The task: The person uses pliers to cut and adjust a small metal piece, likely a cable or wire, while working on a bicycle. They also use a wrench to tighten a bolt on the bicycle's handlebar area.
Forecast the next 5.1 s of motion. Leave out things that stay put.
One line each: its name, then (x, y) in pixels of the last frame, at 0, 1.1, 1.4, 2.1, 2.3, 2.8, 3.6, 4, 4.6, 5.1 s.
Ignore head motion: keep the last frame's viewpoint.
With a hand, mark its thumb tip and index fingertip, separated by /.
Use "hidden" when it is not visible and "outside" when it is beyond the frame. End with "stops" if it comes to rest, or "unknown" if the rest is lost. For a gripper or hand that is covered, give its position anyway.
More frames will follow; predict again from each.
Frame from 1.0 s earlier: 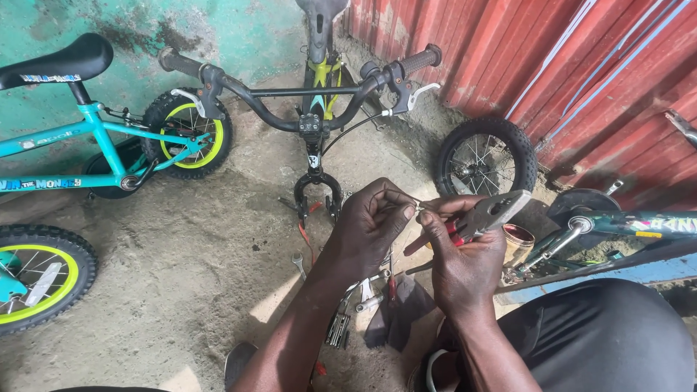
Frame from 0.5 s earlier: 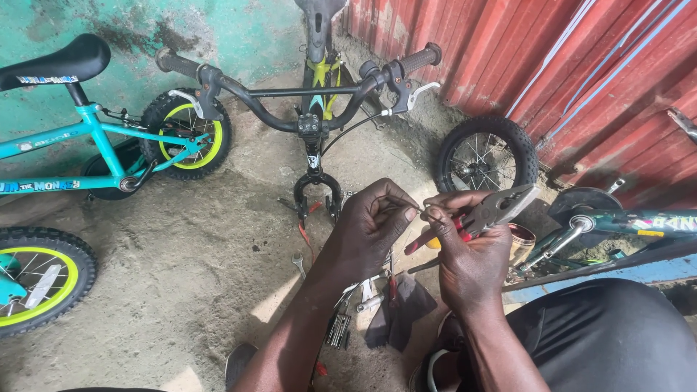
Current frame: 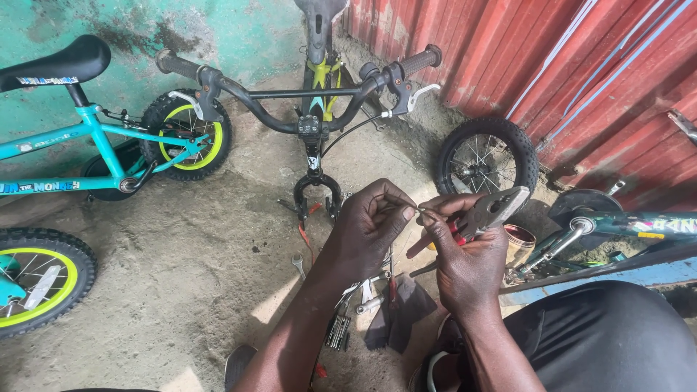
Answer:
red-handled pliers: (475, 219) (437, 204) (394, 223) (384, 219) (384, 218) (388, 218) (393, 219) (403, 211) (409, 213) (403, 212)
thin metal cable: (419, 209) (352, 170) (349, 173) (361, 183) (361, 184) (366, 182) (370, 180) (375, 179) (358, 171) (373, 172)
left hand: (408, 216)/(410, 212) (341, 173)/(350, 174) (340, 174)/(345, 174) (360, 189)/(353, 183) (360, 185)/(352, 181) (361, 187)/(364, 187) (366, 185)/(368, 187) (371, 187)/(373, 185) (347, 172)/(355, 174) (366, 179)/(369, 177)
right hand: (421, 211)/(435, 211) (414, 233)/(405, 210) (389, 250)/(378, 231) (381, 251)/(373, 250) (381, 250)/(374, 251) (386, 233)/(385, 241) (385, 237)/(379, 239) (397, 235)/(380, 239) (402, 233)/(392, 235) (396, 236)/(389, 238)

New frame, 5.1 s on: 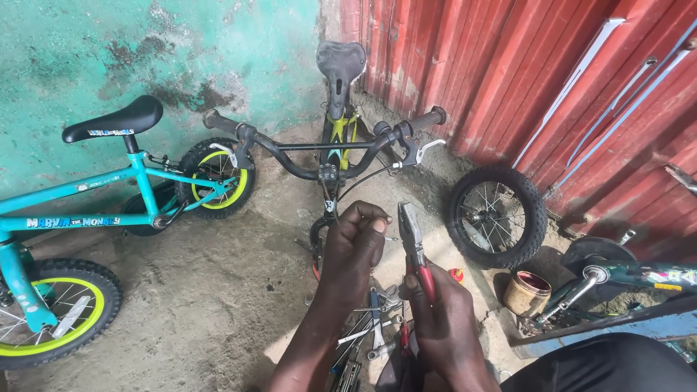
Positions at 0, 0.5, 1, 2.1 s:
thin metal cable: (389, 220) (392, 224) (392, 227) (368, 206)
left hand: (383, 226)/(385, 224) (389, 229)/(382, 227) (389, 229)/(383, 225) (399, 229)/(398, 233)

